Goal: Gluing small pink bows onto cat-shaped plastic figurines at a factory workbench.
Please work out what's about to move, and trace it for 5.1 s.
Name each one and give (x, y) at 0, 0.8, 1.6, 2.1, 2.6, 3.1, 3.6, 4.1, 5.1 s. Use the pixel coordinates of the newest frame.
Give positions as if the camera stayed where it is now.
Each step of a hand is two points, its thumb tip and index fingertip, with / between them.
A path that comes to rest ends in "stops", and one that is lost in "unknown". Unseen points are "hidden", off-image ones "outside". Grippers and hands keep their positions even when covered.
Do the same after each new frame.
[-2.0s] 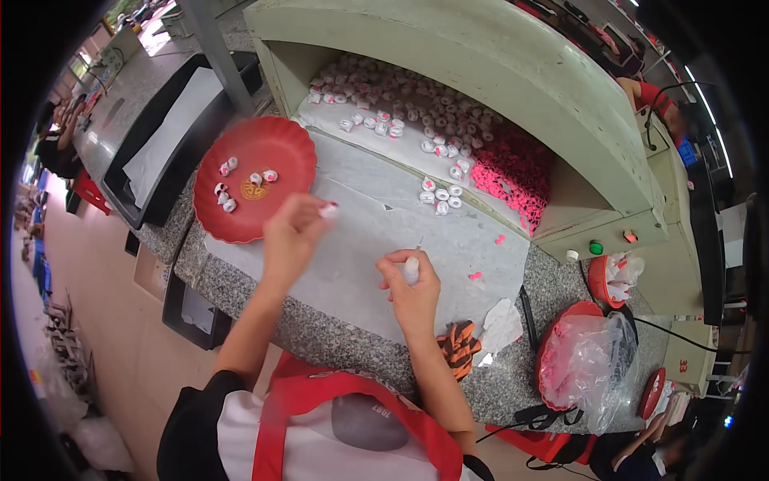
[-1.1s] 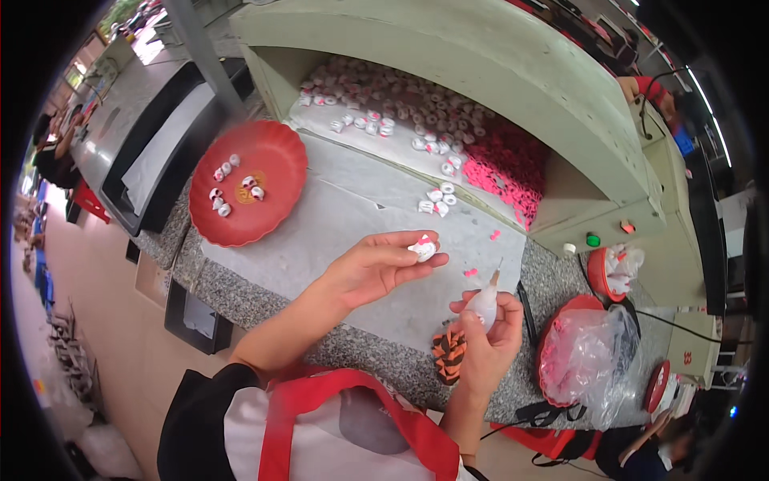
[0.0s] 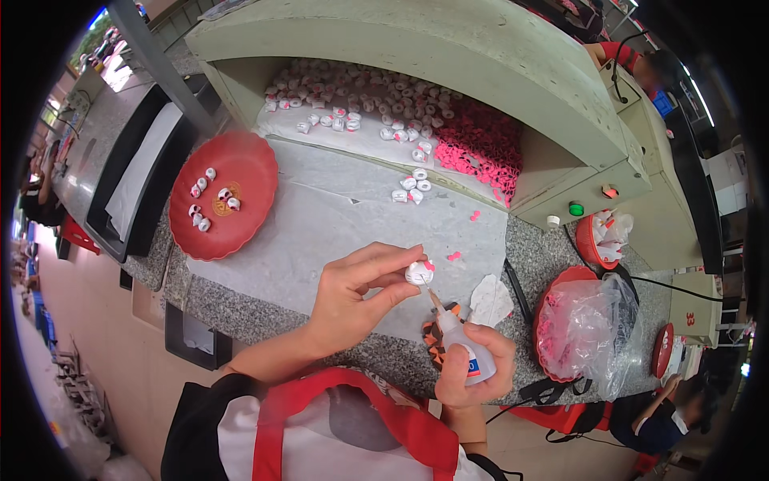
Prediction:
clear glue bottle: (466, 352) (468, 356) (470, 352) (471, 258) (466, 308) (459, 310) (465, 306) (418, 274) (479, 352)
white cat figurine: (419, 273) (424, 274) (427, 273) (407, 257) (435, 282) (438, 283) (426, 292) (369, 272) (227, 163)
white cat figurine: (399, 196) (399, 196) (399, 196) (399, 196) (399, 196) (399, 196) (399, 196) (399, 196) (419, 276)
small pink bow: (453, 256) (453, 256) (453, 256) (441, 270) (425, 289) (425, 284) (425, 289) hidden hidden
left hand: (408, 289)/(420, 249) (406, 289)/(418, 251) (407, 289)/(419, 248) (397, 275)/(404, 244) (414, 297)/(429, 273) (410, 290)/(421, 266) (411, 302)/(413, 272) (369, 281)/(371, 263) (408, 286)/(420, 257)
right hand: (451, 348)/(468, 327) (450, 348)/(472, 330) (456, 349)/(472, 330) (462, 260)/(469, 257) (436, 293)/(443, 288) (424, 298)/(429, 285) (423, 300)/(438, 285) (384, 274)/(389, 268) (476, 348)/(497, 323)

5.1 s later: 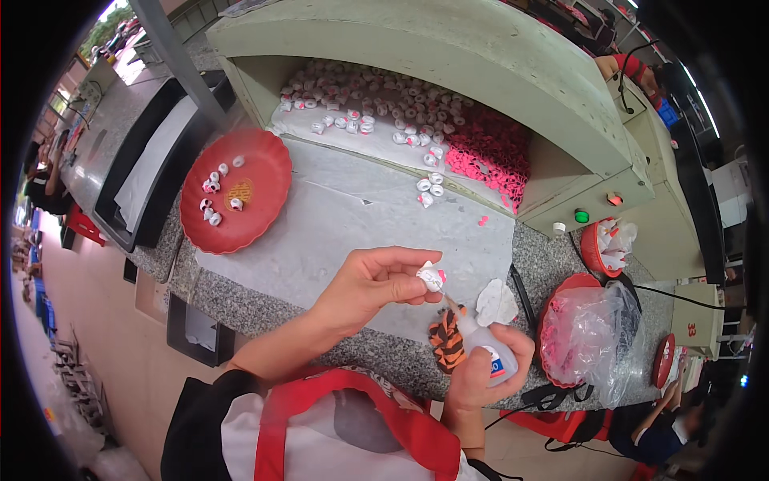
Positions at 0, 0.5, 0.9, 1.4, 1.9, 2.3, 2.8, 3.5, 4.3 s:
clear glue bottle: (487, 351) (479, 354) (471, 356) (476, 355) (479, 353) (475, 356) (474, 302) (464, 277) (467, 281)
right hand: (484, 347)/(505, 324) (465, 350)/(484, 330) (450, 348)/(471, 331) (462, 345)/(483, 328) (465, 344)/(486, 328) (461, 346)/(481, 330) (473, 295)/(471, 289) (434, 276)/(435, 276) (439, 275)/(438, 279)

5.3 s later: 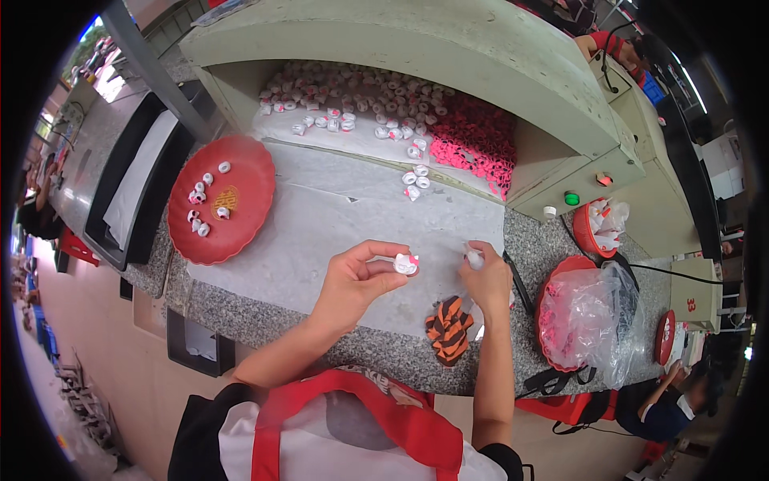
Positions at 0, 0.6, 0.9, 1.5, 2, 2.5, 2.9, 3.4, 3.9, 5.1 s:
clear glue bottle: (475, 259) (465, 293) (459, 293) (456, 289) (462, 295) (405, 257) (418, 281) (478, 294) (454, 282) (467, 313)
white cat figurine: (406, 263) (413, 268) (414, 269) (411, 264) (412, 287) (363, 255) (221, 166) stops
handful of white cat figurines: hidden hidden hidden hidden hidden hidden hidden (376, 116) (353, 169) (354, 177)
left hand: (401, 280)/(406, 251) (406, 279)/(409, 253) (402, 279)/(412, 253) (403, 269)/(411, 249) (402, 300)/(408, 267) (359, 269)/(361, 247) (349, 100)/(342, 83) (396, 118)/(390, 98) (386, 179)/(377, 157) (456, 226)/(455, 208)
right hand: (470, 261)/(476, 253) (422, 283)/(429, 277) (425, 278)/(435, 270) (419, 277)/(424, 264) (417, 293)/(428, 276) (369, 259)/(375, 251) (394, 273)/(400, 267) (452, 283)/(456, 282) (431, 275)/(435, 267) (447, 309)/(449, 305)

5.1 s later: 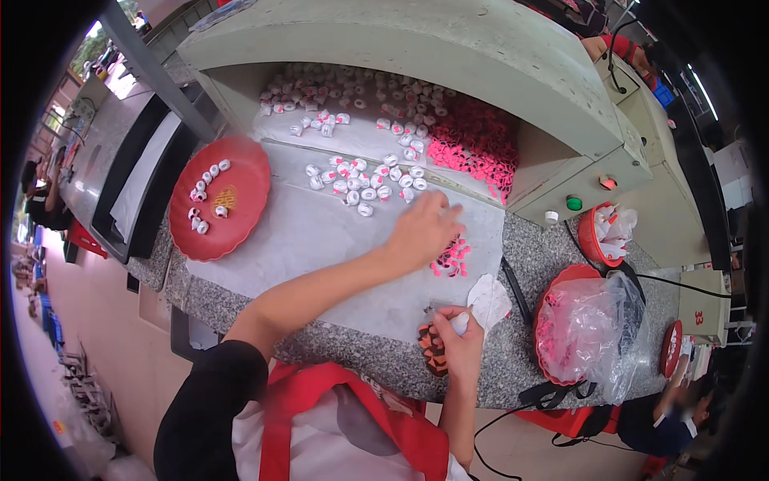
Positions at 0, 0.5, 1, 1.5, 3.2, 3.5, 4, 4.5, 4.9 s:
clear glue bottle: (460, 322) (494, 311) (455, 340) (436, 355) (441, 356) (440, 352) (458, 280) (445, 277) (467, 299)
white cat figurine: (365, 209) (396, 249) (388, 271) (381, 272) hidden (385, 273) (382, 265) (376, 269) (375, 267)
orange and black striped cloth: (433, 348) (462, 345) (468, 321) stops
left hand: (452, 231)/(453, 212) (398, 249)/(399, 239) (385, 289)/(390, 251) (381, 290)/(385, 255) unknown
right hand: (440, 317)/(442, 313) (479, 305)/(488, 298) (441, 344)/(465, 315) (416, 353)/(440, 332) (425, 350)/(449, 331) (425, 346)/(445, 326) (449, 273)/(457, 269) (432, 275)/(448, 271) (436, 284)/(438, 279)

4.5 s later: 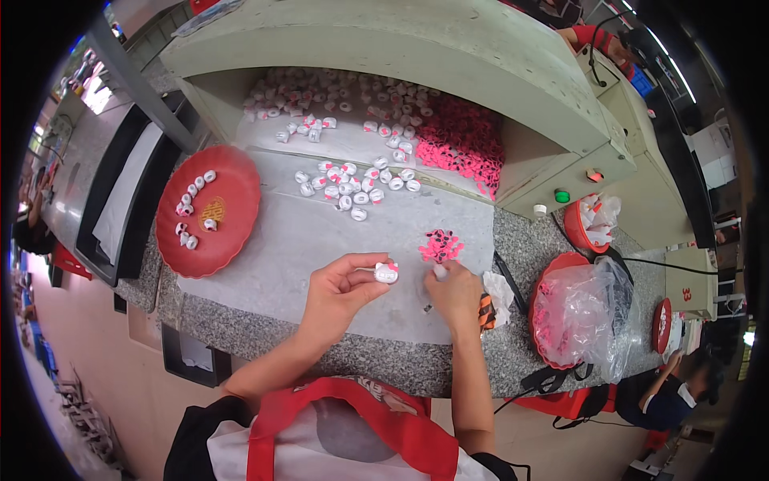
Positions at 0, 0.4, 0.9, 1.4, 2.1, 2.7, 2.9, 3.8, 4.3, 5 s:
clear glue bottle: (441, 273) (469, 293) (453, 303) (451, 310) (450, 300) (436, 300) (389, 275) (476, 342) (458, 352) (459, 353)
white cat figurine: (386, 272) (388, 271) (401, 278) (406, 286) (402, 283) (382, 292) (329, 262) (195, 208) stops
white cat figurine: (358, 214) (358, 214) (358, 214) (358, 214) (358, 214) (358, 214) (358, 214) (408, 276) (403, 277) (400, 274)
small pink bow: hidden (430, 286) (407, 285) (412, 289) (403, 286) hidden hidden hidden hidden hidden
left hand: (380, 286)/(383, 256) (388, 284)/(391, 257) (393, 295)/(403, 265) (396, 295)/(408, 272) (390, 283)/(400, 264) (379, 304)/(382, 279) (330, 269)/(331, 251) (401, 283)/(415, 253) (400, 290)/(400, 261) (396, 290)/(395, 258)
right hand: (428, 272)/(443, 267) (438, 282)/(440, 277) (412, 290)/(425, 285) (411, 300)/(419, 283) (412, 298)/(419, 279) (393, 300)/(403, 283) (355, 278)/(366, 266) (472, 342)/(485, 319) (440, 349)/(459, 326) (438, 345)/(457, 324)

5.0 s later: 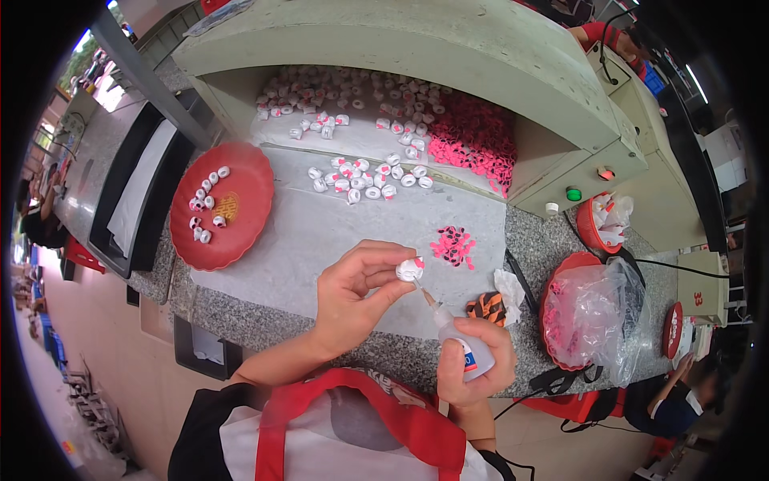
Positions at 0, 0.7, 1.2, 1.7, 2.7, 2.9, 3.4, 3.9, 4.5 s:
clear glue bottle: (465, 349) (466, 346) (463, 350) (467, 263) (457, 306) (463, 302) (464, 308) (465, 306) (474, 316)
white cat figurine: (410, 269) (412, 269) (409, 272) (398, 258) (409, 278) (416, 281) (419, 282) (424, 283) (430, 297)
small pink bow: hidden hidden hidden hidden (408, 285) (418, 286) (424, 285) stops
left hand: (406, 285)/(405, 253) (408, 289)/(403, 253) (406, 289)/(403, 254) (393, 276)/(393, 247) (404, 290)/(407, 265) (406, 297)/(412, 272) (410, 291)/(422, 269) (414, 291)/(421, 268) (416, 308)/(416, 272)
right hand: (445, 340)/(465, 319) (448, 340)/(465, 319) (445, 343)/(463, 324) (455, 260)/(463, 254) (416, 295)/(424, 285) (421, 296)/(432, 286) (428, 296)/(434, 282) (428, 294)/(434, 281) (433, 307)/(451, 281)

